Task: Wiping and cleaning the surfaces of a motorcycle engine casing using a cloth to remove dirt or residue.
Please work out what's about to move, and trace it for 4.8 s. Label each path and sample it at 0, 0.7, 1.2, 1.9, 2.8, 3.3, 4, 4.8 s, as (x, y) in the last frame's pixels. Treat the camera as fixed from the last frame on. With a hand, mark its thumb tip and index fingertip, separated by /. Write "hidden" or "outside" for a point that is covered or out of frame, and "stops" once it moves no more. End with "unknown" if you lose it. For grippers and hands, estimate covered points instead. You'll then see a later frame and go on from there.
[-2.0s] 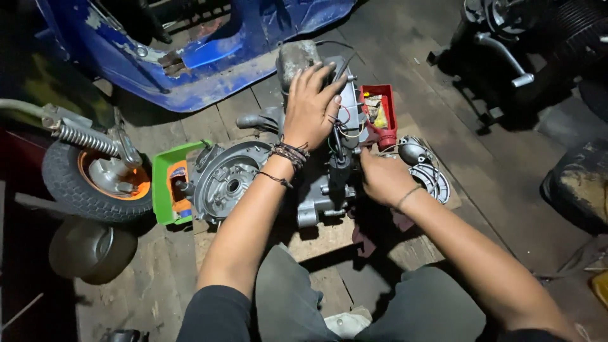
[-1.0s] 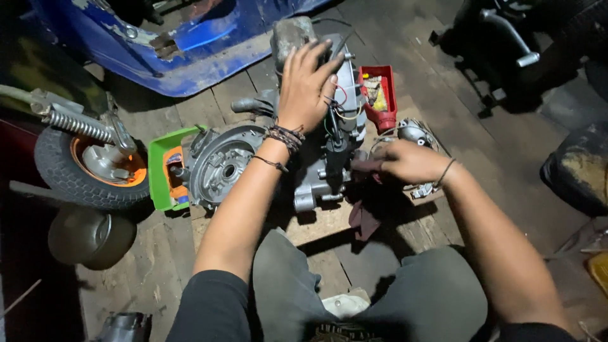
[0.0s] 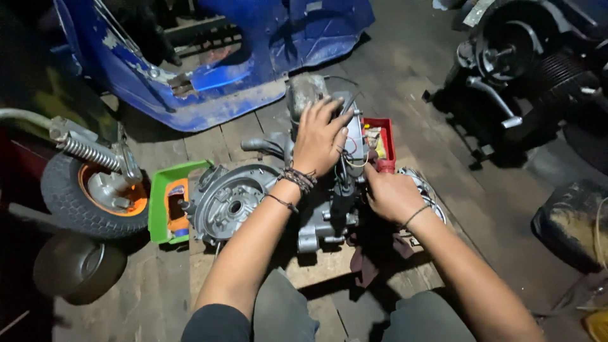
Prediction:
maroon cleaning cloth: (376, 242) (378, 241) (377, 229) (377, 236) (378, 238) (389, 200) (378, 230) (390, 201)
right hand: (371, 193)/(369, 169) (373, 193)/(369, 169) (377, 188)/(366, 172) (378, 189)/(371, 165) (375, 188)/(378, 173) (413, 145)/(401, 145) (372, 178)/(368, 155) (406, 137)/(399, 130)

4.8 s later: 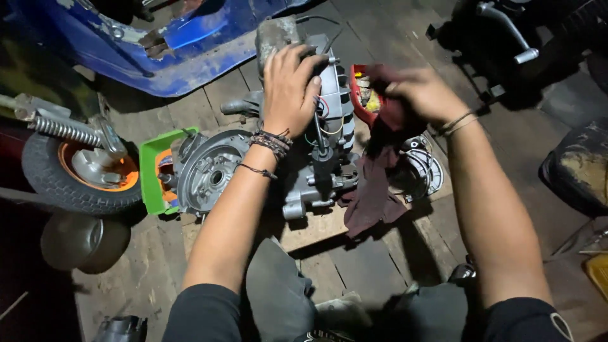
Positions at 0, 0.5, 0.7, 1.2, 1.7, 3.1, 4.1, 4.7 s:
maroon cleaning cloth: (378, 163) (365, 179) (374, 164) (366, 186) (374, 147) (366, 186) (363, 209) (363, 194)
right hand: (395, 89)/(388, 82) (356, 124)/(346, 114) (391, 101)/(367, 84) (350, 127)/(343, 120) (398, 74)/(394, 73) (357, 129)/(357, 116) (359, 160)/(356, 131) (361, 144)/(363, 124)

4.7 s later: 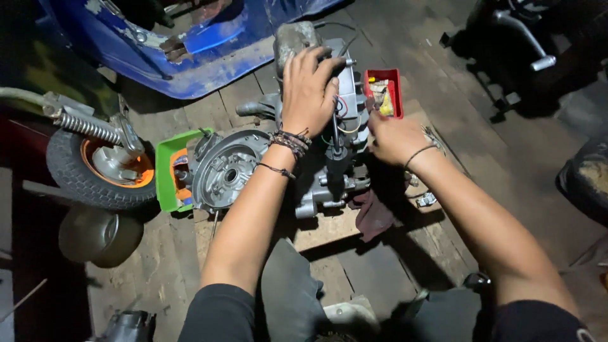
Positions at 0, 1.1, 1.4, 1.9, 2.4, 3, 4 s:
maroon cleaning cloth: (376, 195) (379, 193) (375, 189) (385, 182) (392, 174) (382, 188) (381, 185)
right hand: (375, 144)/(378, 125) (363, 126)/(365, 117) (367, 124)/(362, 114) (382, 120)/(366, 104) (419, 105)/(396, 103) (372, 115)/(359, 93) (372, 127)/(363, 117)

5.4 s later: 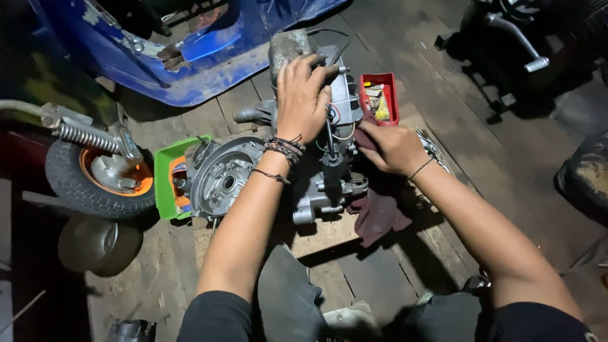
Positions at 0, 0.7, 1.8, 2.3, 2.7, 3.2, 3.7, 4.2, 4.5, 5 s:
maroon cleaning cloth: (380, 195) (373, 200) (383, 195) (373, 204) (378, 197) (388, 190) (381, 190) (382, 195) (384, 181) (380, 185)
right hand: (365, 148)/(363, 123) (365, 140)/(362, 123) (389, 137)/(374, 133) (371, 161)/(352, 142) (363, 137)/(355, 121) (398, 136)/(375, 137) (377, 126)/(358, 114) (389, 144)/(364, 150) (396, 113)/(380, 105) (375, 141)/(353, 116)

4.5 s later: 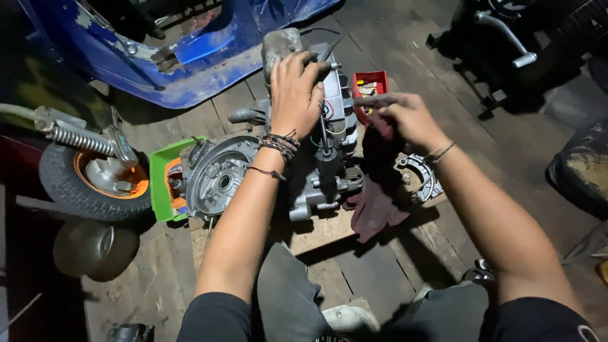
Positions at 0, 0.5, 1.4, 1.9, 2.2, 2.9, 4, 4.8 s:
maroon cleaning cloth: (378, 179) (374, 182) (382, 173) (372, 188) (370, 193) (369, 204) (370, 208) (363, 196)
right hand: (387, 111)/(372, 103) (367, 138)/(346, 115) (396, 108)/(378, 103) (351, 111)/(346, 99) (353, 128)/(347, 116) (361, 158)/(355, 132) (364, 158)/(358, 130) (360, 172)/(354, 130)

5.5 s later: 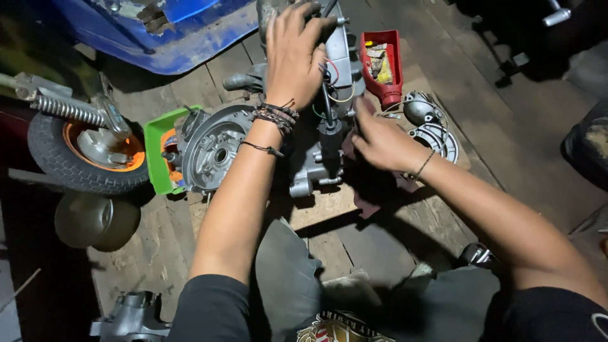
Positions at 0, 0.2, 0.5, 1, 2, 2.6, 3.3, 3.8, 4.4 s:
maroon cleaning cloth: (371, 185) (376, 173) (393, 155) (371, 168) (378, 160) (380, 169) (382, 178) (373, 185) (376, 184)
left hand: (320, 48)/(330, 19) (318, 48)/(332, 20) (319, 48)/(333, 20) (322, 49)/(333, 21) (326, 47)/(334, 20) (329, 51)/(340, 27) (319, 49)/(328, 22) stops
right hand: (359, 139)/(361, 99) (377, 157)/(362, 135) (421, 101)/(415, 101) (367, 120)/(362, 92) (376, 104)/(367, 102) (370, 116)/(369, 90) (389, 144)/(371, 145) (359, 129)/(360, 94) (368, 118)/(369, 104)

